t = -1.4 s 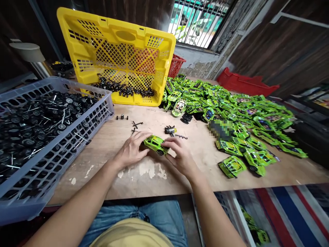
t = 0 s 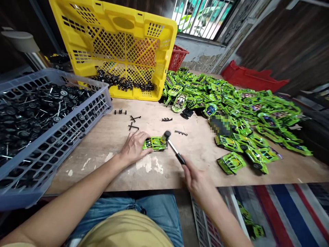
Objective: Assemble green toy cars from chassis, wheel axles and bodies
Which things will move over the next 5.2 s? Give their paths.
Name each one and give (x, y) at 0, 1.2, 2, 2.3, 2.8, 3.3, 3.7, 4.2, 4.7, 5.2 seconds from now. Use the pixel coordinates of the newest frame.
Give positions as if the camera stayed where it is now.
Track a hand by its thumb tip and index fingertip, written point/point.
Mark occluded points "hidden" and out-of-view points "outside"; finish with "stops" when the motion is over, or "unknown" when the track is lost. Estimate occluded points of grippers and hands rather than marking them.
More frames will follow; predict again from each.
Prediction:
assembled green toy car: (155, 143) (145, 151) (144, 150) (144, 150) (156, 147) (156, 151) (159, 148) (159, 147) (159, 148) (161, 150)
small mallet with yellow tip and black handle: (178, 155) (186, 152) (179, 141) (177, 147) (178, 146) (161, 157) (178, 159) (180, 156) (198, 149) (198, 149)
left hand: (153, 151)/(151, 141) (149, 148)/(141, 159) (146, 147)/(138, 154) (145, 148)/(137, 156) (152, 153)/(149, 146) (163, 155)/(156, 145) (157, 152)/(156, 150) (155, 151)/(156, 148) (155, 151)/(157, 147) (159, 148)/(159, 148)
right hand: (186, 165)/(182, 154) (189, 157)/(190, 157) (176, 153)/(173, 139) (172, 157)/(170, 142) (165, 155)/(174, 140) (157, 164)/(162, 149) (184, 165)/(181, 148) (186, 163)/(181, 148) (166, 152)/(166, 142) (163, 149)/(165, 148)

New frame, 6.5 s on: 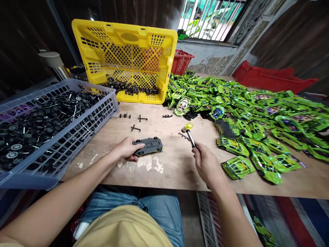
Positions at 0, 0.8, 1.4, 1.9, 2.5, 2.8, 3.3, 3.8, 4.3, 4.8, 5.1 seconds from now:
assembled green toy car: (148, 146) (149, 143) (212, 134) hidden hidden hidden hidden hidden hidden hidden hidden
small mallet with yellow tip and black handle: (194, 146) (186, 149) (185, 154) stops
black toy car chassis: (190, 116) (190, 116) (190, 116) (190, 116) (188, 114) (190, 113) (114, 114) (129, 121) (131, 137) (119, 117) (124, 119)
small motor unit with black wheels: (125, 115) (125, 115) (125, 115) (125, 115) (125, 115) (125, 115) (135, 119) (146, 124) (141, 127) (143, 124) (136, 119)
left hand: (147, 144)/(141, 146) (144, 145)/(139, 143) (145, 145)/(147, 133) (139, 130)/(139, 124) (155, 144)/(157, 139) (148, 128)/(148, 131) (112, 111)/(118, 114) (126, 116)/(129, 120) (135, 128)/(138, 130) (123, 113)/(122, 114) (126, 116)/(126, 117)
right hand: (193, 148)/(190, 141) (182, 153)/(183, 140) (220, 149)/(226, 139) (292, 152)/(301, 146) (185, 115)/(185, 117) (188, 112)/(192, 118) (128, 106)/(128, 109) (147, 122)/(144, 124) (138, 121)/(141, 123) (140, 124)/(140, 123) (135, 120)/(135, 117)

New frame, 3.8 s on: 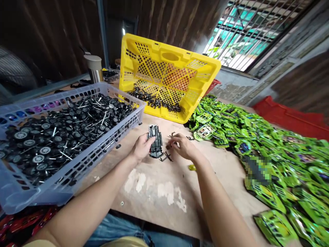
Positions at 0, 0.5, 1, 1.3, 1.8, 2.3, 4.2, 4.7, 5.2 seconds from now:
black toy car chassis: (155, 141) (159, 162) (147, 134) (151, 137) (153, 139) (154, 143) hidden (150, 151) (152, 152)
small motor unit with black wheels: (170, 145) (166, 150) (167, 145) (165, 141) (160, 145) (165, 152) hidden (151, 162) (152, 163)
metal axle with black wheels: hidden hidden hidden hidden hidden hidden (104, 91) (151, 141) (151, 142)
left hand: (156, 136)/(156, 139) (167, 154)/(166, 155) (154, 132)/(149, 131) (156, 136)/(152, 134) (158, 139)/(155, 135) (163, 145)/(162, 140) unknown
right hand: (172, 144)/(167, 145) (166, 144)/(167, 145) (165, 146)/(165, 144) (165, 142)/(165, 138) (161, 145)/(162, 144) (165, 149)/(168, 139) (99, 95)/(105, 99) (159, 137)/(157, 140) (159, 141)/(157, 143)

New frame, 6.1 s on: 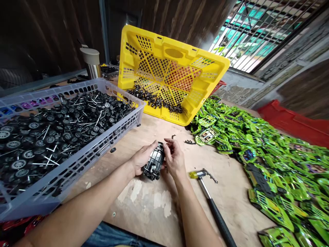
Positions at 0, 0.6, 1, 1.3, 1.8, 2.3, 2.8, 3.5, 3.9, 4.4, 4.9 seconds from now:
black toy car chassis: (155, 161) (155, 160) (152, 158) (153, 157) (154, 158) (153, 156) (155, 155) (161, 164) (162, 165) (164, 153) (162, 154)
green toy car body shell: (207, 136) (207, 136) (207, 136) (207, 136) (210, 137) (196, 152) (177, 175) (166, 168) (169, 168) (166, 166) (169, 164)
left hand: (157, 140)/(165, 148) (155, 139)/(167, 145) (151, 137)/(164, 140) (155, 140)/(162, 137) (156, 141)/(163, 139) (152, 138)/(161, 136) (154, 137)/(161, 137) (160, 148)/(168, 140) (159, 147)/(167, 140) (160, 151)/(167, 140) (169, 157)/(167, 150)
right hand: (165, 144)/(165, 140) (162, 147)/(164, 145) (163, 147)/(164, 146) (170, 145)/(170, 144) (213, 139)/(207, 133) unknown

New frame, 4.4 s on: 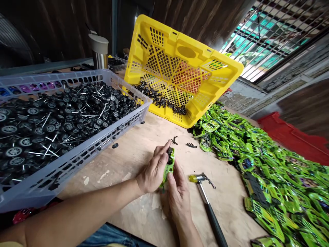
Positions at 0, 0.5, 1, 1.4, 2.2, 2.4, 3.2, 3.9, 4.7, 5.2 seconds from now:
black toy car chassis: (168, 154) (165, 155) (179, 159) (181, 162) (185, 170) (180, 161) (189, 181) (214, 218) (242, 246) (223, 229)
green toy car body shell: (169, 167) (172, 166) (182, 175) (180, 184) (192, 183) (188, 178) (201, 196) (229, 240) outside outside
left hand: (165, 152)/(172, 141) (173, 158)/(171, 151) (180, 168)/(180, 162) (176, 180)/(175, 179) (183, 178)/(186, 172) (179, 171)/(179, 162) (188, 194)/(190, 186) (208, 226)/(208, 223) outside/(224, 238) (211, 231)/(210, 227)
right hand: (169, 173)/(172, 158) (167, 172)/(184, 157) (182, 168)/(183, 164) (171, 155)/(174, 167) (213, 161)/(191, 169) (195, 167)/(188, 164) (193, 194)/(198, 183) (214, 227)/(219, 222) outside/(228, 225) (252, 228)/(230, 236)

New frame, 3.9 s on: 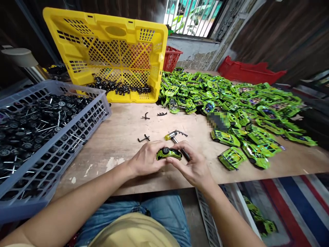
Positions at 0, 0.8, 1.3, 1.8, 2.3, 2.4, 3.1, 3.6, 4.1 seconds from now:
black toy car chassis: (170, 150) (189, 156) (180, 154) (173, 153) (167, 152) (165, 152) (166, 153) (169, 148) (153, 157)
green toy car body shell: (169, 154) (174, 166) (178, 160) (172, 157) (166, 157) (165, 157) (165, 159) (169, 154) (159, 153)
left hand: (169, 158)/(169, 156) (185, 158)/(182, 160) (177, 161)/(175, 159) (172, 161)/(168, 154) (166, 156)/(164, 153) (165, 157)/(164, 153) (163, 158)/(163, 154) (159, 147)/(160, 146) (157, 157)/(162, 152)
right hand: (168, 155)/(171, 151) (186, 170)/(181, 150) (189, 142)/(184, 156) (190, 136)/(180, 144) (171, 155)/(170, 152) (171, 156)/(170, 153) (171, 157)/(170, 153) (175, 159)/(176, 153) (164, 156)/(160, 151)

